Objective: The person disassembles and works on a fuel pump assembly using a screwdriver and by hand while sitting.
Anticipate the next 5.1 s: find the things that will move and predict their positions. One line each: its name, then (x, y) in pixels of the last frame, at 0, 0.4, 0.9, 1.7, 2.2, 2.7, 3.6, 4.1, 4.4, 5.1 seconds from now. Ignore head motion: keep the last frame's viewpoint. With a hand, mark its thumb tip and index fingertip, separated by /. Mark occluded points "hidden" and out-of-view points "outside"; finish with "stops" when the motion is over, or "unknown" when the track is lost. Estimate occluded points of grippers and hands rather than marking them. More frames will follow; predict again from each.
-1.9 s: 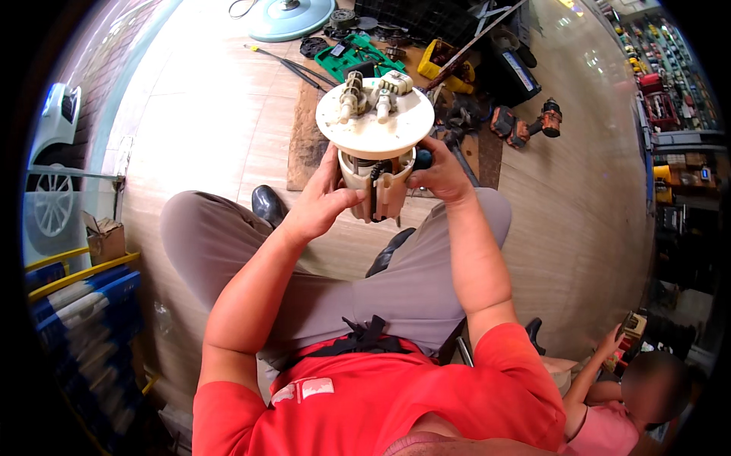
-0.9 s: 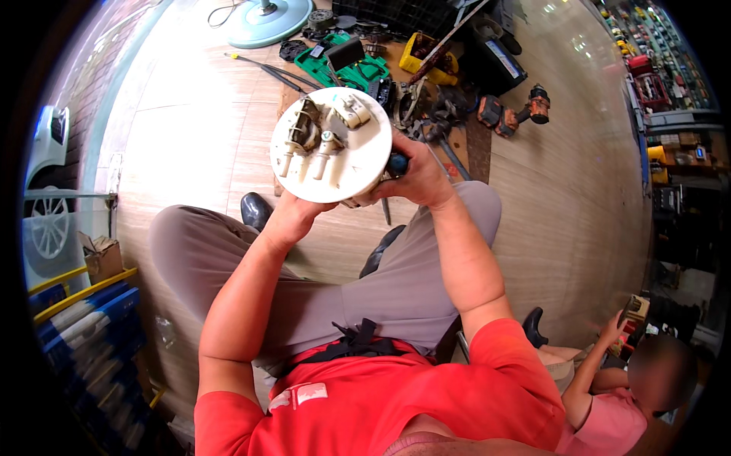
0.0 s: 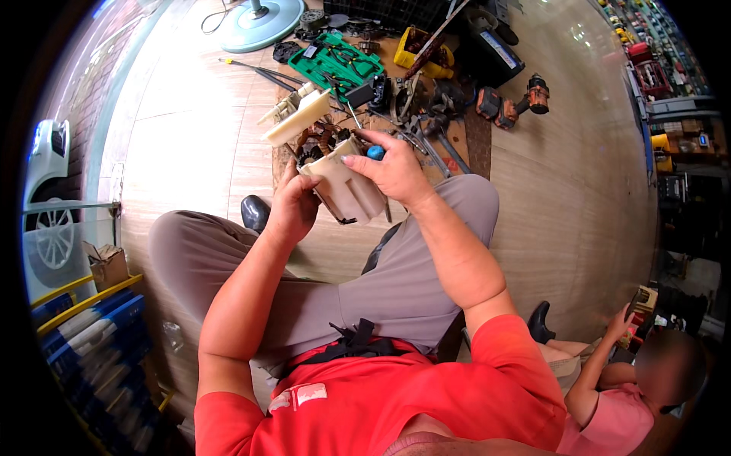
white plastic fuel pump assembly: (326, 156) (321, 157) (313, 147) (317, 152) (320, 204) (317, 250) (343, 230) (331, 215) (321, 219) (332, 215)
blue-handled screwdriver: (376, 154) (365, 158) (361, 156) (372, 157) (409, 196) (464, 291) (426, 351) (404, 317) (397, 311) (409, 273)
left hand: (313, 178)/(311, 145) (315, 177)/(305, 141) (329, 180)/(300, 141) (304, 152)/(304, 132) (270, 187)/(300, 166) (273, 226)/(305, 213) (306, 207)/(321, 196) (296, 214)/(301, 193) (321, 282)/(306, 201) (348, 262)/(310, 198)
right hand: (344, 161)/(356, 134) (337, 168)/(349, 140) (338, 172)/(342, 136) (345, 161)/(346, 136) (400, 157)/(395, 148) (553, 304)/(530, 284) (442, 367)/(436, 345) (402, 335)/(400, 299) (397, 323)/(390, 286) (406, 287)/(397, 249)

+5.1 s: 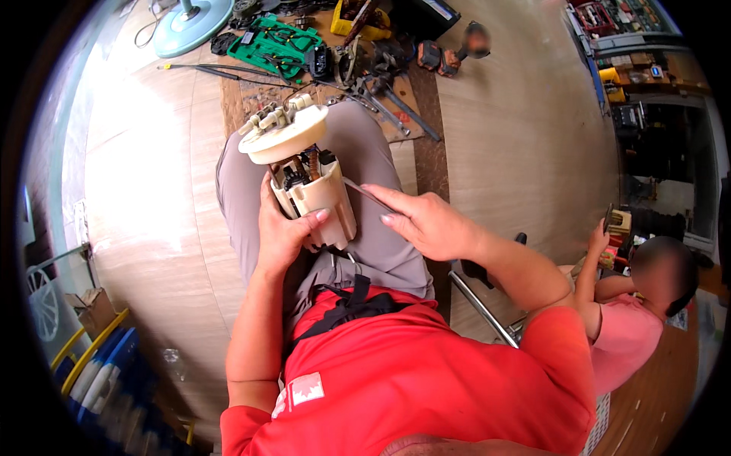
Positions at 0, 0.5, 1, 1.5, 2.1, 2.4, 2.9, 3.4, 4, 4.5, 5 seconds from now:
blue-handled screwdriver: (388, 207) (368, 183) (365, 181) (372, 184) (361, 174) (364, 171) (359, 161) (358, 156) (358, 155) (395, 191) (407, 196)
left hand: (327, 213)/(276, 164) (311, 202)/(295, 175) (311, 206)/(296, 174) (327, 214)/(279, 172) (306, 199)/(293, 170) (304, 200)/(294, 170) (310, 202)/(294, 173) (312, 206)/(294, 173) (323, 206)/(289, 174) (337, 240)/(307, 188) (339, 233)/(310, 187)
right hand: (389, 221)/(371, 187) (367, 189)/(344, 166) (360, 184)/(345, 171) (359, 188)/(347, 188) (336, 175)/(333, 171) (334, 173)/(338, 171) (329, 170)/(335, 170) (332, 171)/(337, 172) (331, 170)/(336, 168) (355, 212)/(349, 201) (363, 207)/(359, 196)

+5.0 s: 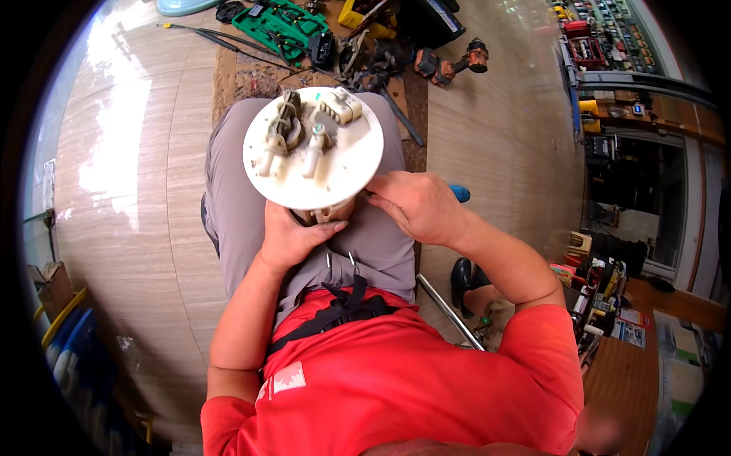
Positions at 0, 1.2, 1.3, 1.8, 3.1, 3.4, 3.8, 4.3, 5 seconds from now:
white plastic fuel pump assembly: (315, 157) (306, 156) (306, 156) (310, 157) (300, 154) (302, 153) (305, 151) (312, 145) (323, 146)
blue-handled screwdriver: (420, 195) (406, 136) (407, 136) (412, 130) (381, 169) (381, 170) (381, 174) (383, 170) (397, 198)
left hand: (339, 225)/(313, 172) (311, 185)/(299, 142) (312, 186)/(299, 142) (323, 185)/(298, 144) (289, 186)/(307, 150) (299, 188)/(301, 148) (311, 189)/(295, 142) (333, 168)/(289, 141) (326, 184)/(290, 137)
right hand: (373, 201)/(370, 188) (344, 152)/(351, 151) (344, 152)/(352, 151) (344, 155)/(353, 152) (346, 174)/(343, 169) (350, 173)/(359, 172) (350, 175)/(360, 176) (356, 154)/(368, 156) (371, 153)/(376, 167)

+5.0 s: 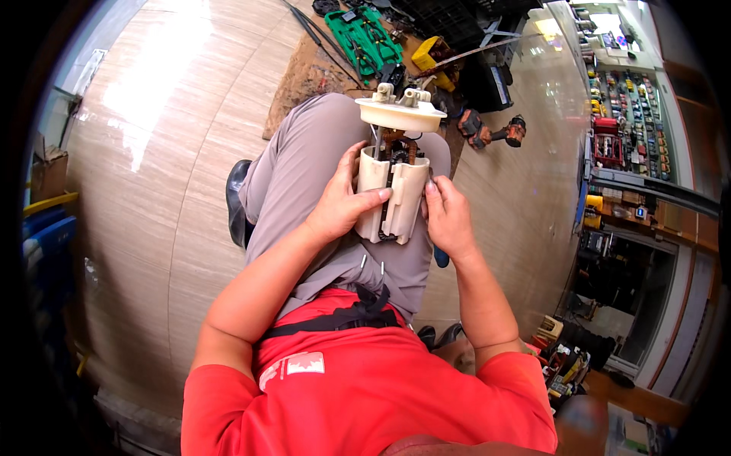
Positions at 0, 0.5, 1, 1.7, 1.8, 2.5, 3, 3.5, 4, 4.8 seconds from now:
white plastic fuel pump assembly: (395, 162) (403, 170) (418, 165) (400, 171) (400, 170) (417, 147) (420, 177) (410, 200) stops
blue-handled screwdriver: (437, 228) (432, 234) (437, 229) (435, 244) (434, 246) (432, 262) (424, 292) (459, 265) (447, 261) (446, 257)
left hand: (391, 193)/(364, 142) (403, 204)/(377, 150) (402, 230)/(384, 149) (392, 226)/(381, 169) (392, 226)/(384, 172) (403, 205)/(384, 128) (395, 211)/(406, 148) (366, 216)/(407, 162) (372, 224)/(405, 160) (372, 227)/(410, 163)
right hand: (429, 183)/(427, 196) (429, 188)/(423, 190) (437, 215)/(429, 211) (424, 227)/(419, 219) (422, 228)/(420, 221) (444, 231)/(437, 225) (417, 311)/(420, 275) (468, 286)/(467, 257) (458, 286)/(457, 260) (457, 279)/(456, 255)

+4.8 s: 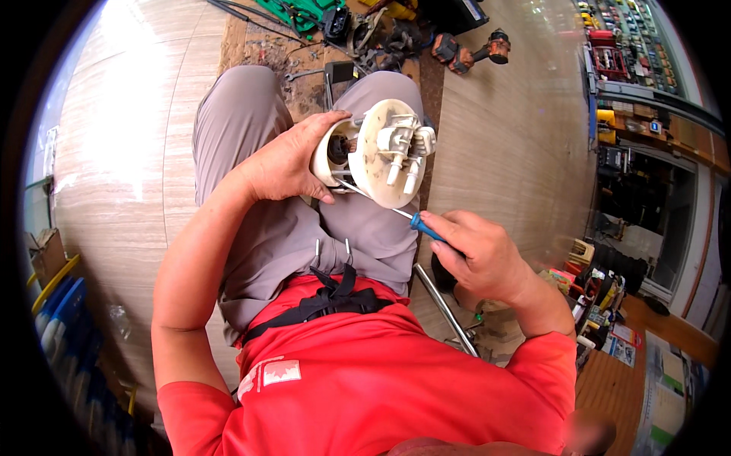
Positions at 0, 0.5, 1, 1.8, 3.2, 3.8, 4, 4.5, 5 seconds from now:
blue-handled screwdriver: (415, 220) (414, 217) (410, 207) (414, 201) (412, 199) (406, 203) (408, 204) (406, 198) (410, 199)
left hand: (326, 200)/(349, 112) (325, 199)/(346, 112) (331, 193)/(344, 111) (339, 184)/(351, 114) stops
right hand: (436, 246)/(427, 216) (437, 240)/(426, 213) (435, 236)/(419, 206) (438, 229)/(422, 200) (451, 228)/(421, 199) (441, 236)/(418, 204) (440, 234)/(419, 202) (440, 227)/(414, 196) (444, 234)/(415, 200)

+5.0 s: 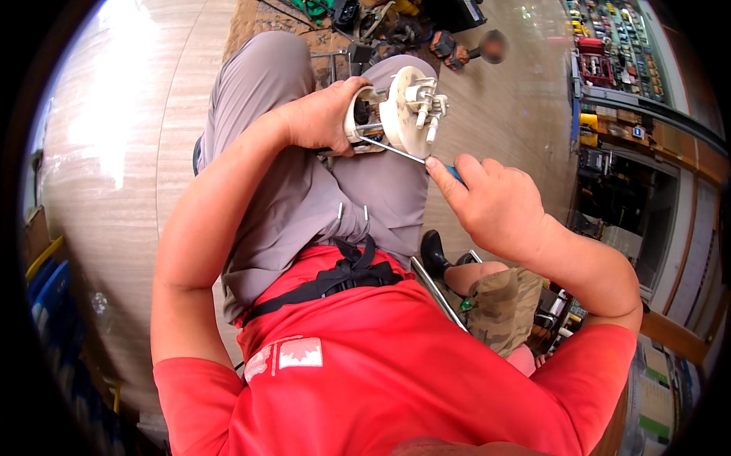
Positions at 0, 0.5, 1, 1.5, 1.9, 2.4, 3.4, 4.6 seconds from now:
blue-handled screwdriver: (433, 165) (430, 157) (425, 158) (419, 179) (409, 182) (424, 165) (454, 142) (458, 178)
left hand: (351, 152)/(371, 88) (351, 152)/(370, 84) (351, 152)/(369, 84) (352, 154)/(370, 85) (354, 153)/(369, 85) (350, 152)/(369, 85) (374, 133)/(370, 72) (353, 167)/(376, 89)
right hand: (464, 199)/(438, 167) (456, 181)/(435, 149) (463, 193)/(429, 157) (438, 209)/(427, 174) (422, 213)/(418, 177) (452, 200)/(427, 166) (474, 165)/(463, 137) (487, 202)/(471, 173)

